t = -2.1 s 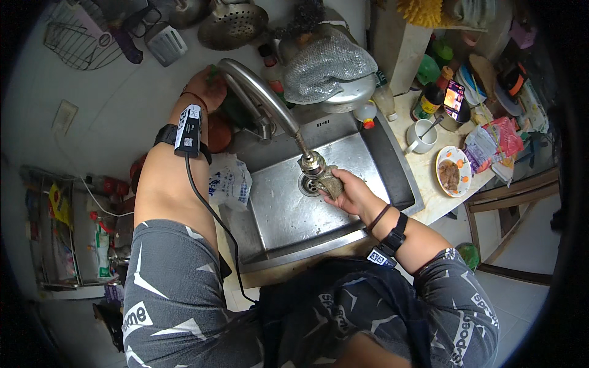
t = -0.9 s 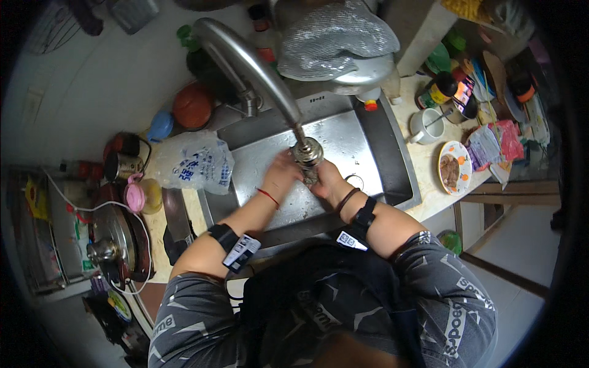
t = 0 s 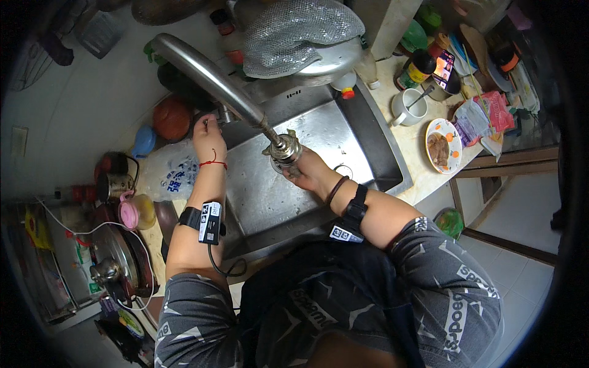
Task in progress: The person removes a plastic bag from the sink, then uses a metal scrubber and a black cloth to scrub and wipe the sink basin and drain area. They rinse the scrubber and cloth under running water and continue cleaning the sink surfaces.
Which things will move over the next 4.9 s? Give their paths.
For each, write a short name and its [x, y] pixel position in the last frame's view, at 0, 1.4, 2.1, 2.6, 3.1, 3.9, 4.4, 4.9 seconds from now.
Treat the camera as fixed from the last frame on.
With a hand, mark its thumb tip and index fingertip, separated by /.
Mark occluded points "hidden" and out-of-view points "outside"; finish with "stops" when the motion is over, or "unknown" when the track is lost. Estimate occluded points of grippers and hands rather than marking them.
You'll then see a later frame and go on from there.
gray mesh scrubbing cloth: [283, 166] hidden [294, 161] [286, 166] [290, 167] [298, 169] [291, 161] [293, 156]
left hand: [212, 117]/[215, 117] [293, 162]/[291, 146] [286, 157]/[293, 157] [273, 154]/[281, 150] [295, 147]/[299, 149] [290, 163]/[293, 162] [272, 147]/[282, 145] [280, 147]/[294, 150]
right hand: [285, 149]/[283, 147] [277, 149]/[282, 140] [296, 147]/[289, 152] [288, 154]/[291, 150] [292, 154]/[290, 152] [302, 158]/[296, 148] [297, 168]/[297, 149] [284, 166]/[284, 159]

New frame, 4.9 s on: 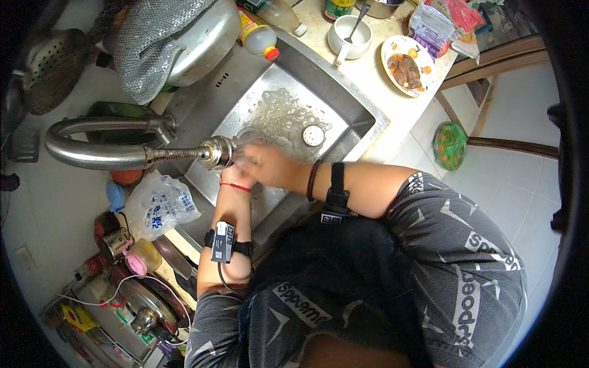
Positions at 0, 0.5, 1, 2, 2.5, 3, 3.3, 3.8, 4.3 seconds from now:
gray mesh scrubbing cloth: [248, 143] hidden hidden [273, 158] [334, 118] [264, 135] [265, 133] [268, 129] [260, 135]
metal drain strainer cup: [313, 135] [313, 135] [313, 135] [313, 135] [317, 139] [259, 162] [261, 165] [254, 146] [253, 156]
left hand: [234, 138]/[250, 134] [244, 137]/[257, 134] [262, 141]/[269, 139] [262, 137]/[262, 133] [320, 154]/[314, 126] [273, 166]/[253, 144] [275, 163]/[255, 145] [242, 145]/[249, 139] [240, 141]/[258, 137]
right hand: [239, 160]/[238, 152] [239, 145]/[239, 135] [235, 154]/[231, 139] [258, 132]/[258, 146] [330, 105]/[325, 108] [262, 140]/[259, 131] [240, 147]/[237, 144] [264, 113]/[259, 116] [267, 135]/[262, 124]

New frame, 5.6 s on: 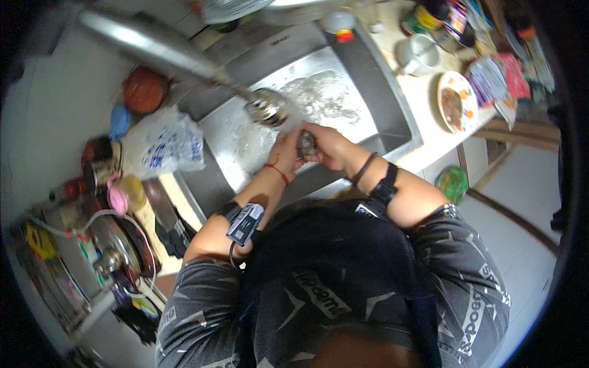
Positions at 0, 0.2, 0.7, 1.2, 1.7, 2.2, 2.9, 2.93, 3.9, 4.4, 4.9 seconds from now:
gray mesh scrubbing cloth: [306, 143] [304, 137] [299, 121] [306, 118] [297, 116] [296, 118] [262, 132] [261, 128] [253, 124] [275, 115] [276, 118]
metal drain strainer cup: [292, 129] [292, 130] [263, 150] [248, 162] hidden hidden [234, 165] [234, 165] hidden hidden hidden
left hand: [296, 125]/[301, 127] [309, 126]/[293, 118] [259, 135]/[264, 136] [246, 153]/[242, 159] [199, 75]/[193, 69] [214, 81]/[212, 75] [288, 148]/[260, 134] [287, 144]/[259, 129] [263, 140]/[263, 121] [279, 133]/[275, 120] [286, 123]/[277, 115]
right hand: [302, 124]/[295, 131] [304, 112]/[296, 118] [295, 99]/[289, 101] [297, 88]/[288, 99] [303, 91]/[292, 102] [301, 102]/[290, 108] [377, 165]/[381, 143] [376, 166]/[381, 146] [370, 167]/[378, 145] [370, 168]/[377, 150] [369, 168]/[376, 152]

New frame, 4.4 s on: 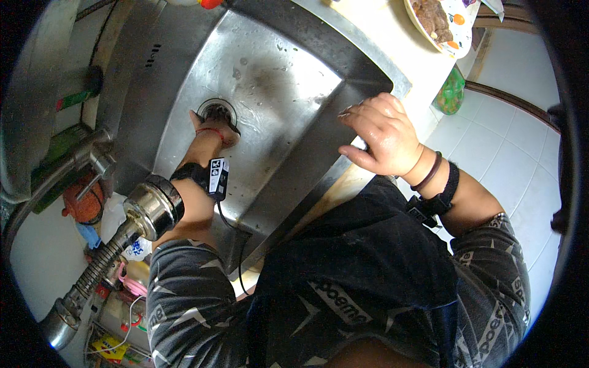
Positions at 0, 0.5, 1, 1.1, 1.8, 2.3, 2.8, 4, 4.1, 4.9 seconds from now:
gray mesh scrubbing cloth: [218, 116] [223, 115] [219, 113] [223, 117] [324, 70] [241, 28] [181, 121] [215, 117] [215, 116] [218, 112]
left hand: [232, 134]/[223, 119] [235, 116]/[223, 111] [238, 107]/[227, 113] [235, 120]/[228, 117] [315, 89]/[327, 77] [262, 44]/[259, 26] [210, 114]/[188, 105] [241, 131]/[221, 120] [242, 127]/[220, 117] [240, 110]/[229, 110]

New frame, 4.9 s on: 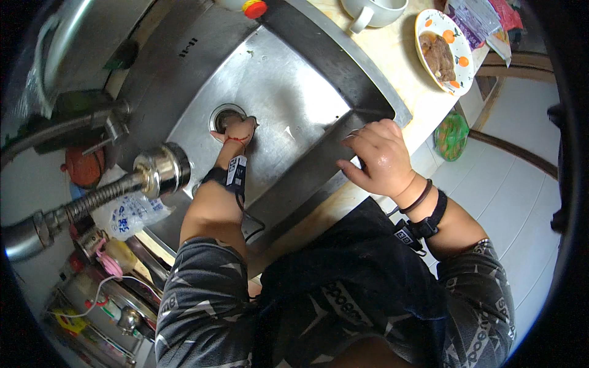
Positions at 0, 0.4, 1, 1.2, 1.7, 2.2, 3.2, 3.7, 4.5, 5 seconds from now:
gray mesh scrubbing cloth: [230, 120] [256, 151] [253, 179] stops
metal drain strainer cup: hidden [204, 192] [209, 187] [209, 166] [227, 160] [221, 145] [249, 103] [259, 125] [229, 124] [229, 124]
metal faucet lever: [99, 144] [99, 144] [99, 144] [99, 144] [99, 144] [97, 144] [93, 165] stops
left hand: [251, 121]/[241, 120] [250, 159]/[253, 153] [221, 194]/[197, 177] [223, 169]/[192, 153] [251, 165]/[217, 130] [112, 119]/[119, 112] [236, 87]/[258, 85] [243, 110]/[256, 98] [246, 115]/[257, 111] [258, 109]/[273, 101]
right hand: [347, 163]/[351, 148] [347, 158]/[351, 144] [347, 153]/[352, 143] [347, 153]/[352, 143] [225, 153]/[222, 128] [226, 117]/[216, 128] [252, 114]/[244, 105] [265, 132]/[254, 116] [254, 107]/[238, 117] [202, 117]/[204, 121]

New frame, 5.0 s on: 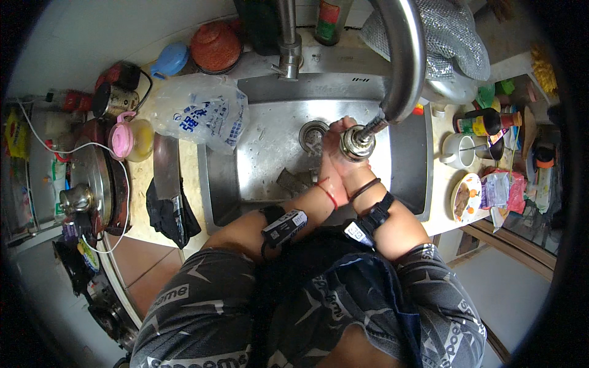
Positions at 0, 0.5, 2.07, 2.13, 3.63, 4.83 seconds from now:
clear plastic bag with blue print: [200, 112] [200, 112] [200, 112] [200, 112] [207, 105] [404, 202]
left hand: [364, 152]/[373, 155] [294, 93]/[297, 94] [274, 190]/[266, 176] [273, 190]/[265, 176] [208, 117]/[188, 109] [361, 202]/[384, 191]
right hand: [338, 125]/[334, 128] [349, 138]/[334, 132] [375, 194]/[381, 190] [374, 195]/[380, 190] [370, 203]/[376, 201] [389, 215]/[391, 207]

